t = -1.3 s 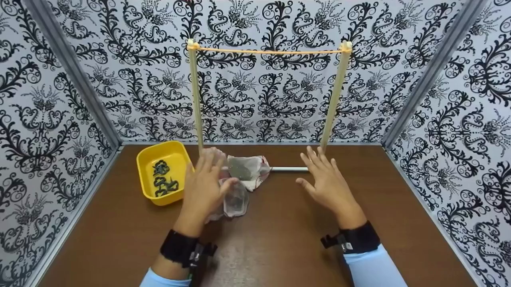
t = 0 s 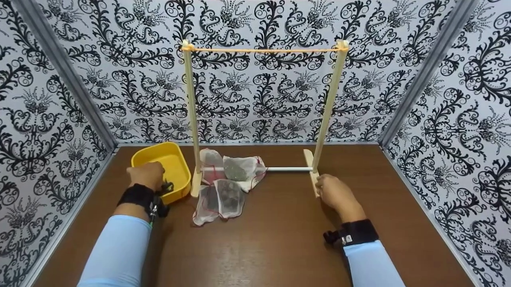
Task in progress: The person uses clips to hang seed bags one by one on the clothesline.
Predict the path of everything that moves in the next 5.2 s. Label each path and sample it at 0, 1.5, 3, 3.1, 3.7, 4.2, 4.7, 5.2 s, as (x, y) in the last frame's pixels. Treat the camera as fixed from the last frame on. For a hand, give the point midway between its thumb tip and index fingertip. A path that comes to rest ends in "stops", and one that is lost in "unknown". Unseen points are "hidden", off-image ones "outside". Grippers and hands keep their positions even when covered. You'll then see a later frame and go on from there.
mesh bag of dark seeds: (229, 199) (229, 199) (229, 199) (229, 199) (229, 199) (232, 200) (234, 198) (230, 180)
dark green clip: hidden (200, 147) (268, 161) (271, 161) (281, 154) (275, 158) (279, 157) (281, 156)
left hand: (161, 183) (198, 158) (265, 172) (267, 172) (243, 183) (225, 218) (229, 213) (228, 174)
right hand: (319, 191) (318, 191) (264, 169) (265, 167) (279, 165) (283, 161) (287, 158) (291, 158)

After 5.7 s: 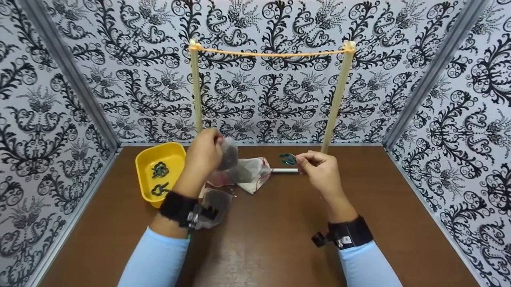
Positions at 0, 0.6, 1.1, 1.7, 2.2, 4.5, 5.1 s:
mesh bag of dark seeds: (228, 155) (217, 100) (225, 84) (229, 94) (228, 105) stops
dark green clip: (287, 159) (259, 90) (235, 46) (226, 62) (225, 78) stops
dark green clip: (160, 189) hidden hidden hidden hidden hidden (188, 147)
left hand: (222, 142) (213, 83) (218, 62) (222, 70) (224, 81) unknown
right hand: (298, 159) (268, 89) (240, 41) (232, 60) (276, 80) (322, 189) (322, 190)

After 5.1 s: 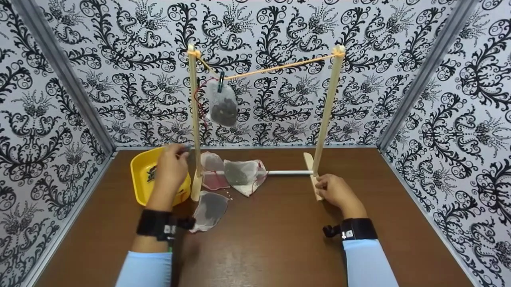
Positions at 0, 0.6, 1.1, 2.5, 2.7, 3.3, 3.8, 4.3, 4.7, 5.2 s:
mesh bag of dark seeds: (210, 210) (210, 210) hidden (225, 207) (227, 205) (234, 197) (230, 185) (244, 133) (241, 107) (238, 101)
dark green clip: (184, 150) (238, 166) (259, 176) (275, 172) (277, 171) (284, 164) (286, 163) (286, 161) (288, 157) (268, 71)
left hand: (188, 152) (240, 163) (259, 174) (216, 215) (221, 215) (235, 212) (236, 178) (238, 120) (238, 89) (236, 84)
right hand: (318, 191) (317, 191) (284, 177) (282, 172) (284, 170) (291, 167) (293, 164) (295, 163) (297, 157) (278, 75)

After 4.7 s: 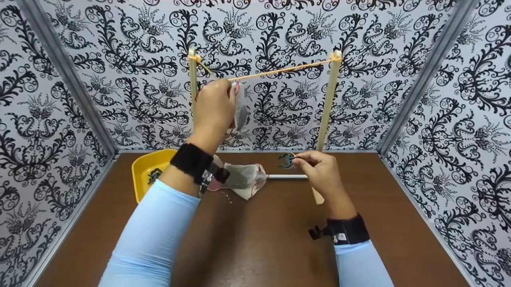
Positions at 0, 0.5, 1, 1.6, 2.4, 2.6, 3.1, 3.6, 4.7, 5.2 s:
dark green clip: (287, 161) (267, 76) (244, 79) (242, 80) (243, 87) stops
dark green clip: hidden hidden hidden hidden hidden hidden hidden hidden (174, 152) (204, 152)
left hand: (237, 92) (235, 87) (235, 88) (237, 95) (178, 128) (164, 141) (164, 172) unknown
right hand: (295, 161) (276, 79) (248, 74) (248, 81) (299, 154) (305, 170) (314, 194) stops

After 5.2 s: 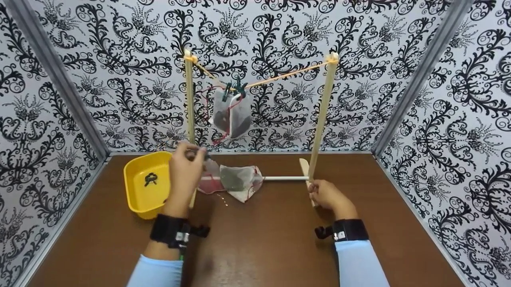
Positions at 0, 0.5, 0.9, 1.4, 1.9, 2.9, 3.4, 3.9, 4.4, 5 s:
mesh bag of green seeds: (234, 178) (234, 178) (234, 178) hidden hidden (228, 171) (233, 168) (205, 157) (204, 122) (205, 105)
dark green clip: (200, 155) (236, 169) (247, 172) (256, 175) (261, 174) (278, 161) (279, 159) (278, 161) (278, 162) (269, 140)
left hand: (204, 151) (231, 166) (240, 168) (251, 171) (253, 172) (249, 182) (234, 164) (202, 148) (194, 111) (199, 91)
right hand: (313, 197) (312, 196) (302, 189) (262, 178) (270, 177) (289, 166) (290, 164) (289, 164) (288, 165) (275, 140)

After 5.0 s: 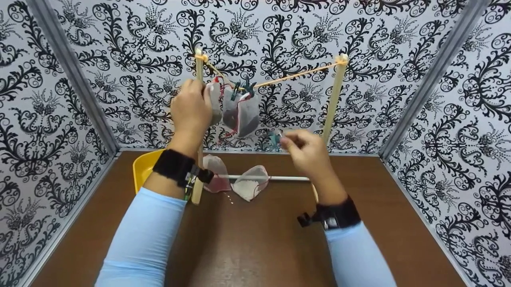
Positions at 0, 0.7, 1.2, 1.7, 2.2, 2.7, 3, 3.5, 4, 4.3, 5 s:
mesh bag of green seeds: (214, 104) (225, 100) (224, 104) (224, 109) stops
dark green clip: (275, 140) (231, 73) (228, 81) (226, 86) stops
dark green clip: (159, 174) (159, 174) (159, 174) (159, 174) hidden hidden hidden (171, 188) (174, 186) (177, 159) (240, 168)
left hand: (209, 90) (216, 86) (219, 89) (219, 100) (180, 139) (165, 173) (165, 189) (168, 187) (171, 184) (179, 161) (238, 166)
right hand: (282, 140) (236, 71) (232, 82) (265, 99) (307, 165) (322, 194) stops

